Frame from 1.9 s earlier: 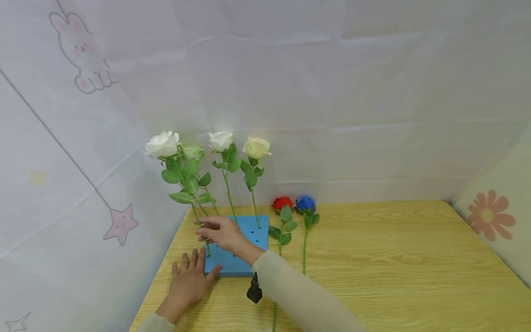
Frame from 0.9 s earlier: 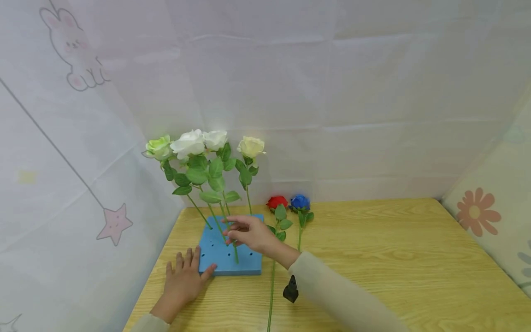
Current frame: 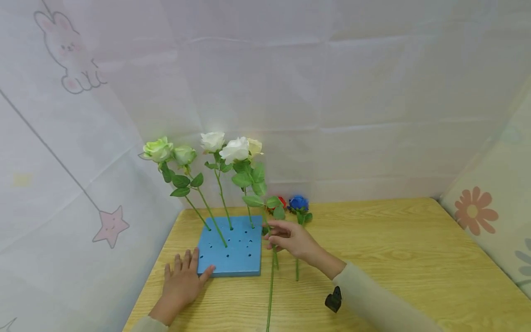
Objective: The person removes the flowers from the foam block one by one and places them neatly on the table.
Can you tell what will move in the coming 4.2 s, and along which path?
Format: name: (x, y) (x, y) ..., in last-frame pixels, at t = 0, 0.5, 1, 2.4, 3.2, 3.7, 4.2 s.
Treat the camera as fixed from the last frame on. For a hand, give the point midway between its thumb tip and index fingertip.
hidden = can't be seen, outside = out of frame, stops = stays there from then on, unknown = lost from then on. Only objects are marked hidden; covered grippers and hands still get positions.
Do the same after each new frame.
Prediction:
large white rose: (260, 200) (281, 204) (299, 212) (325, 230) (330, 240) (333, 241) (337, 242)
right hand: (260, 231) (281, 237) (297, 242) (321, 256) (326, 259) (327, 261) (334, 259)

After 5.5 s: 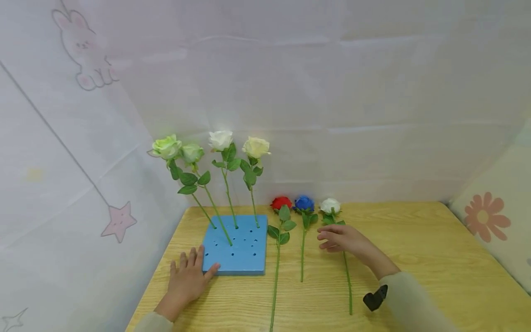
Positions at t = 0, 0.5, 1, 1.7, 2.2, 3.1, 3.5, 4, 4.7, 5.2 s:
pale green rose: (207, 189) (207, 189) (207, 189) (207, 189) (207, 189) (207, 189) (206, 189) (209, 186) (213, 179) (225, 180)
right hand: (313, 233) (290, 225) (270, 222) (236, 220) (218, 220) (211, 218) (210, 219) (210, 215) (213, 207) (225, 210)

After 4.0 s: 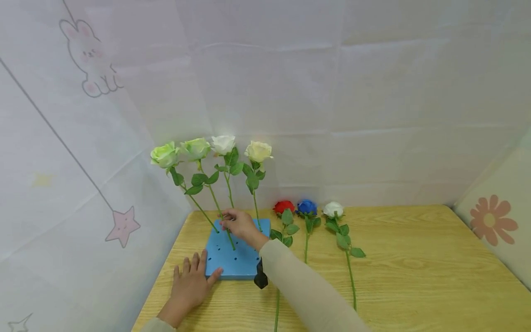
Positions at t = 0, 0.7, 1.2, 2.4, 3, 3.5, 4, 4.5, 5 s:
pale green rose: (212, 190) (216, 183) (228, 184) (274, 197) (303, 205) (324, 213) (346, 219) (363, 231) (375, 243)
right hand: (213, 219) (216, 211) (227, 214) (275, 230) (302, 237) (324, 244) (345, 248) (360, 255) (373, 263)

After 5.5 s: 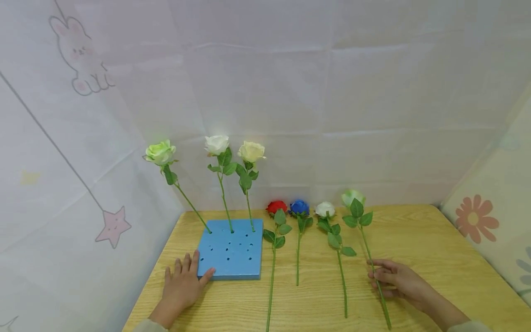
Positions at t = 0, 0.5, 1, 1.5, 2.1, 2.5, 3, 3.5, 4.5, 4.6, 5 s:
pale green rose: (368, 250) (363, 253) (360, 252) stops
right hand: (365, 267) (360, 268) (358, 266) (358, 267) (355, 257) (344, 244) (328, 234) (313, 226) (275, 213) (272, 212) (262, 207)

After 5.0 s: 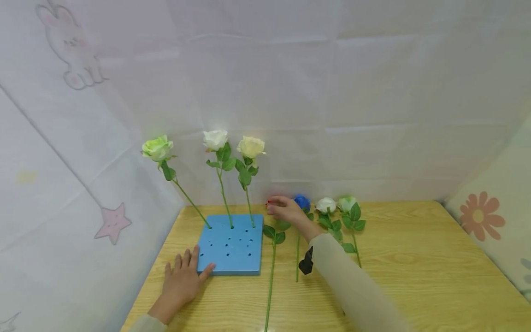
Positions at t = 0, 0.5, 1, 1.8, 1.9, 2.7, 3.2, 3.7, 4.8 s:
cream yellow rose: (246, 185) (246, 185) (246, 185) (247, 186) (246, 186) (246, 181) (252, 184) (267, 190) (299, 208)
right hand: (261, 203) (250, 201) (242, 203) (238, 207) (238, 207) (239, 199) (245, 203) (261, 210) (292, 227)

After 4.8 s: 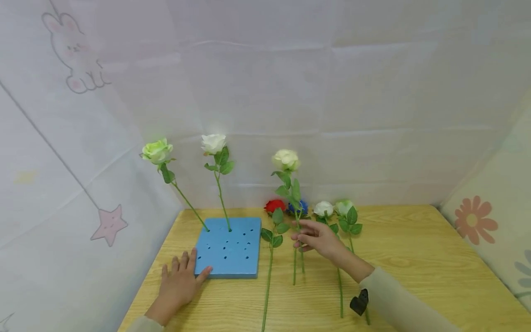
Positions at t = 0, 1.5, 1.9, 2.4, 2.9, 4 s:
cream yellow rose: (296, 210) (350, 222) (365, 227) (381, 236) (389, 242) (383, 245)
right hand: (289, 229) (343, 240) (357, 243) (373, 248) (380, 251) (379, 255)

